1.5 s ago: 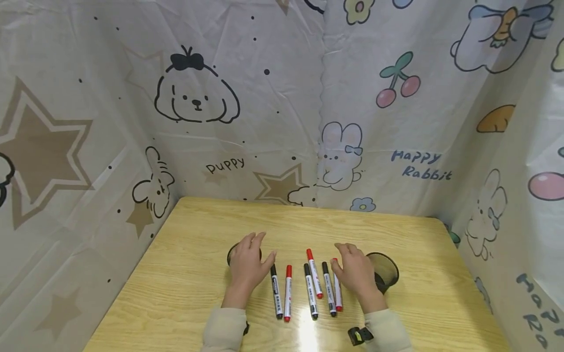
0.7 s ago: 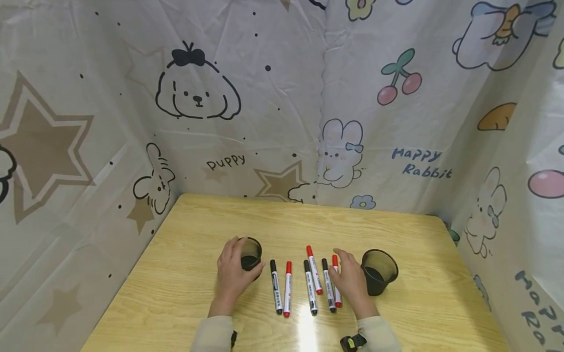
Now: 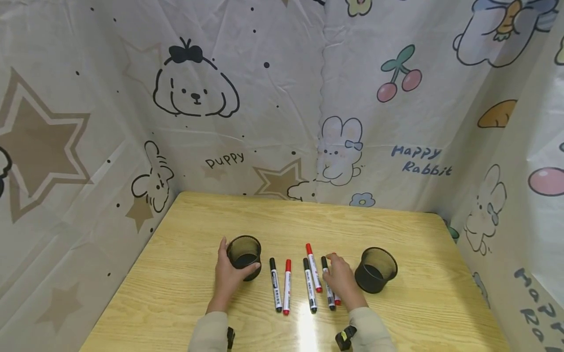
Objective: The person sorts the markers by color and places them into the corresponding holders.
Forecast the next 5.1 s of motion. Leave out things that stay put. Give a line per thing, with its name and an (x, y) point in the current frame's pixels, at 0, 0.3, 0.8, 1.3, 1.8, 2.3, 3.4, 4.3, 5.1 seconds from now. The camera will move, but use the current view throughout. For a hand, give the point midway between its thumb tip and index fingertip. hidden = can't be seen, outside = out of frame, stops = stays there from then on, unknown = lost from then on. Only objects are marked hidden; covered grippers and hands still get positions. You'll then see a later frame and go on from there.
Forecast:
black-capped white marker: (329, 285) (329, 284) (328, 284) (323, 276) (313, 264) (301, 250) (274, 241) (259, 250) (253, 255)
right hand: (318, 260) (314, 262) (313, 260) (313, 253) (307, 245) (300, 236) (279, 233) (264, 239) (253, 244)

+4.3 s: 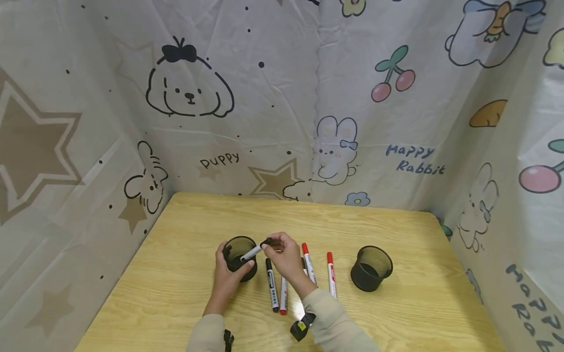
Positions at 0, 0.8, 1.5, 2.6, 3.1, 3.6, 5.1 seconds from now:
black-capped white marker: (256, 250) (249, 256) (248, 255) stops
black-capped white marker: (271, 285) (271, 285) (271, 285) (271, 285) (271, 286) (272, 287) (276, 272)
right hand: (260, 240) (249, 244) (253, 244) (262, 261) (263, 267) (264, 268) (269, 253)

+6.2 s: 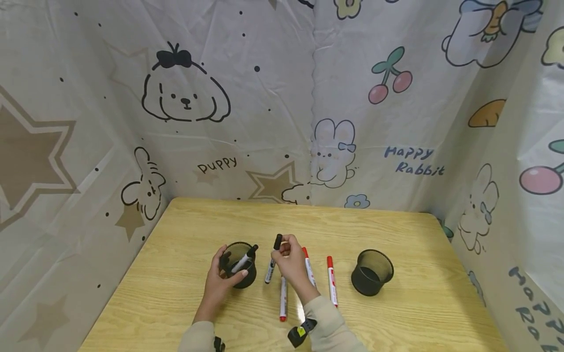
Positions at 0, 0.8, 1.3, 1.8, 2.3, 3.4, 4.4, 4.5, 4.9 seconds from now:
black-capped white marker: (273, 259) (273, 248) (270, 244) (263, 248) (257, 253) (250, 259) (246, 262) stops
right hand: (271, 244) (271, 237) (270, 234) (264, 238) (260, 242) (254, 251) (249, 255) stops

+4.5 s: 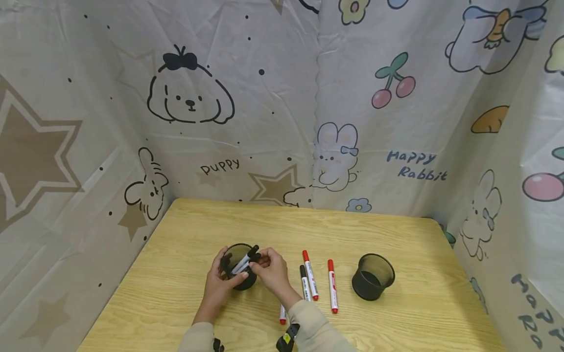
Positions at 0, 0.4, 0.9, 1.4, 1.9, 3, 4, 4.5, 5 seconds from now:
right hand: (249, 258) (250, 260) (252, 263) (256, 273) (270, 270) (289, 274) (293, 274) (293, 269) (290, 262)

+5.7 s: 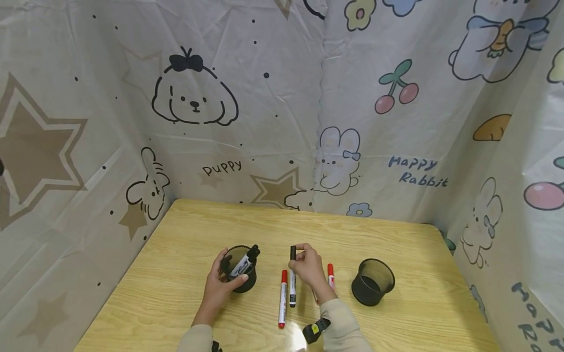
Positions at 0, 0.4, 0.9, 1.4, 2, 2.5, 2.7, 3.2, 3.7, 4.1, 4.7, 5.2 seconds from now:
black-capped white marker: (293, 277) (290, 272) (287, 263) (283, 259) (276, 257) (273, 256) (272, 254) (266, 253) (259, 257) (254, 261) (248, 266) (246, 266)
right hand: (286, 253) (287, 248) (288, 242) (286, 240) (281, 242) (278, 243) (277, 242) (271, 242) (265, 246) (260, 249) (253, 253) (250, 256)

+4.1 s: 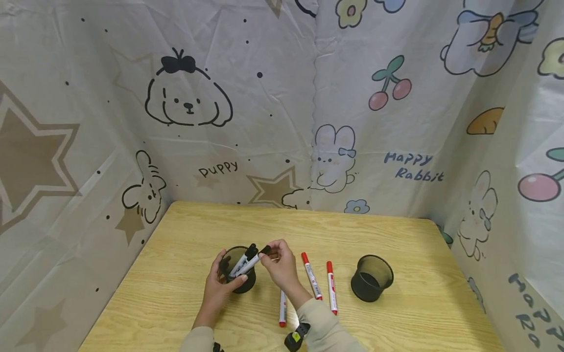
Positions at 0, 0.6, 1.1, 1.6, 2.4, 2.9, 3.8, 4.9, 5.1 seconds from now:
right hand: (259, 249) (252, 253) (248, 257) (249, 255) (254, 253) (256, 260) (271, 267) (304, 261) (309, 261)

